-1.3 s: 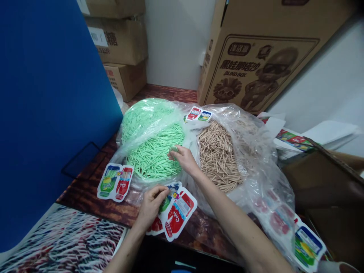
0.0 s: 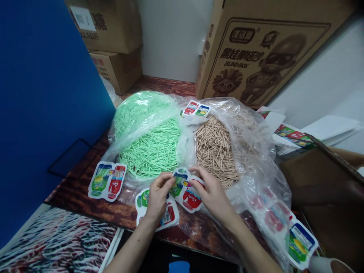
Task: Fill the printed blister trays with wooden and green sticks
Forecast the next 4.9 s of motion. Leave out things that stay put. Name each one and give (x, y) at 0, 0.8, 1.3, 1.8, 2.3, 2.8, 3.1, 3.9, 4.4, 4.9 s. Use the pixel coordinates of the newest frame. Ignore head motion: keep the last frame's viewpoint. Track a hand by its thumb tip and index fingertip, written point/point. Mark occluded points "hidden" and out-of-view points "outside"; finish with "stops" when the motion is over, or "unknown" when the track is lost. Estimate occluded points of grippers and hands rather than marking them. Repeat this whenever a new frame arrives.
printed cola and lime blister pack: (187, 190) (189, 214) (188, 209) (181, 204) (181, 203) (179, 202) (178, 203) (165, 191) (158, 193) (160, 192)
bunch of wooden sticks: hidden hidden hidden hidden (226, 177) (220, 176) (225, 172) (201, 209) (198, 214) (216, 188)
left hand: (174, 180)/(174, 177) (193, 211)/(192, 210) (192, 204)/(190, 204) (186, 201)/(184, 198) (186, 200)/(183, 198) (184, 201)/(182, 196) (182, 201)/(180, 196) (170, 191)/(166, 183) (165, 192)/(161, 183) (166, 193)/(162, 184)
right hand: (191, 179)/(188, 171) (197, 204)/(203, 217) (226, 188)/(223, 187) (223, 186)/(220, 187) (225, 180)/(223, 183) (216, 175)/(217, 177) (223, 172)/(219, 171) (197, 210)/(191, 209) (194, 212)/(189, 211) (212, 190)/(211, 193)

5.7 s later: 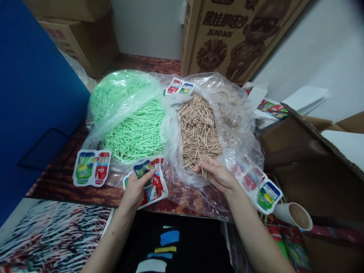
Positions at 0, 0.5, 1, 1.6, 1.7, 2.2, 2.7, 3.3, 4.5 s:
printed cola and lime blister pack: (148, 171) (148, 173) (147, 174) (149, 175) (152, 176) (156, 183) (159, 181) (152, 177) (84, 168)
bunch of wooden sticks: (203, 169) (186, 185) (184, 188) (183, 183) (183, 177) (180, 170) (172, 162) (159, 165) hidden
left hand: (154, 170)/(151, 165) (155, 172)/(153, 165) (153, 173)/(151, 167) (154, 173)/(151, 168) (155, 174)/(153, 171) (157, 180)/(159, 177) (160, 180)/(161, 176) (152, 175)/(153, 174) (107, 166)/(106, 158)
right hand: (201, 163)/(200, 167) (181, 185)/(178, 186) (180, 188)/(175, 188) (180, 183)/(174, 184) (179, 178)/(173, 180) (175, 169)/(170, 170) (172, 156)/(171, 157) (166, 168)/(160, 170) (140, 150)/(141, 148)

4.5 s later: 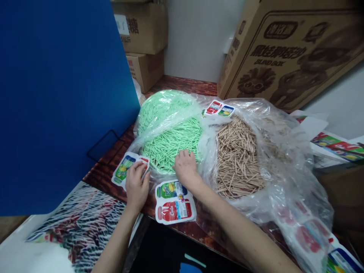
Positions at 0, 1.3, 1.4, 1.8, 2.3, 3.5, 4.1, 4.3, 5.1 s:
printed cola and lime blister pack: (175, 201) (175, 201) (175, 201) (175, 201) (179, 201) (178, 197) (177, 198) (178, 196) (194, 212)
bunch of green sticks: hidden (182, 159) (181, 162) (186, 178) (206, 202) (189, 150) (204, 179) (204, 182) (211, 172)
left hand: (148, 172)/(148, 164) (183, 145)/(184, 149) (184, 148)/(186, 152) (191, 156)/(194, 163) (178, 180)/(179, 184) (170, 181)/(171, 184) (169, 183)/(169, 186) (171, 181)/(170, 187) (182, 192)/(183, 194)
right hand: (176, 162)/(177, 160) (176, 163)/(178, 167) (175, 162)/(176, 167) (182, 172)/(181, 171) (200, 200)/(197, 196) (184, 151)/(179, 152) (196, 178)/(190, 175) (196, 180)/(190, 177) (212, 166)/(210, 166)

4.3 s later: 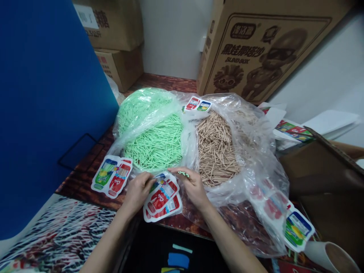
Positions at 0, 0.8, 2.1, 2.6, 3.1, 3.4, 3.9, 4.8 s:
printed cola and lime blister pack: (162, 192) (176, 204) (195, 196) (189, 187) (188, 186) (185, 186) stops
bunch of green sticks: (184, 174) (189, 164) hidden hidden hidden hidden hidden hidden
bunch of wooden sticks: hidden hidden hidden hidden hidden (223, 167) (226, 177) (222, 186)
left hand: (155, 179)/(154, 184) (165, 188)/(166, 189) (194, 199)/(194, 198) (193, 192)/(190, 196) (193, 192)/(187, 197) (190, 191)/(186, 194) (188, 192)/(185, 195) (187, 194)/(183, 195)
right hand: (177, 174)/(171, 172) (189, 158)/(188, 159) (198, 188)/(205, 202) (223, 177)/(218, 175) (221, 175)/(218, 175) (223, 171)/(224, 173) (224, 177)/(222, 174) (216, 184)/(211, 182)

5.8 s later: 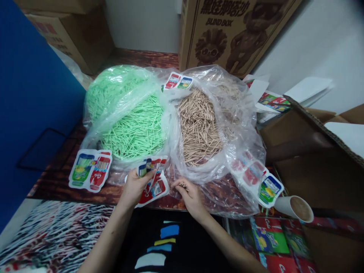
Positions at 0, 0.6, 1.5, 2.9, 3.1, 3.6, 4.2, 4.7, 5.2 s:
printed cola and lime blister pack: (152, 168) (151, 170) (155, 177) (168, 179) (168, 180) (167, 178) (171, 180) (163, 173) (165, 176)
bunch of wooden sticks: (183, 185) (180, 185) (179, 169) (179, 156) (182, 154) (183, 157) (184, 159) hidden hidden
left hand: (157, 171)/(155, 168) (155, 172)/(154, 171) (158, 180)/(159, 179) (167, 177)/(165, 177) (168, 177)/(164, 180) (169, 177)/(166, 179) (172, 179)/(171, 179) (162, 173)/(160, 174) (164, 176)/(163, 177)
right hand: (177, 186)/(172, 188) (174, 184)/(168, 187) (173, 168)/(166, 170) (175, 154)/(175, 156) (182, 146)/(182, 148) (184, 149)/(185, 149) (182, 151)/(182, 155) (199, 160)/(194, 160) (206, 156)/(200, 155)

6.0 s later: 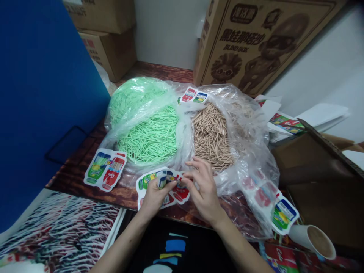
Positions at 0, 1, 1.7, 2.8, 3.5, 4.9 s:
printed cola and lime blister pack: (175, 186) (109, 169) stops
bunch of green sticks: hidden hidden (163, 135) (183, 182) (183, 186) (184, 185)
left hand: (177, 182)/(175, 184) (107, 162)/(90, 153) (119, 160)/(110, 149) (154, 180)/(155, 171) (152, 170)/(151, 172) (154, 169)/(153, 174)
right hand: (187, 179)/(183, 179) (154, 148)/(153, 147) (163, 139)/(163, 142) (178, 185)/(175, 187) stops

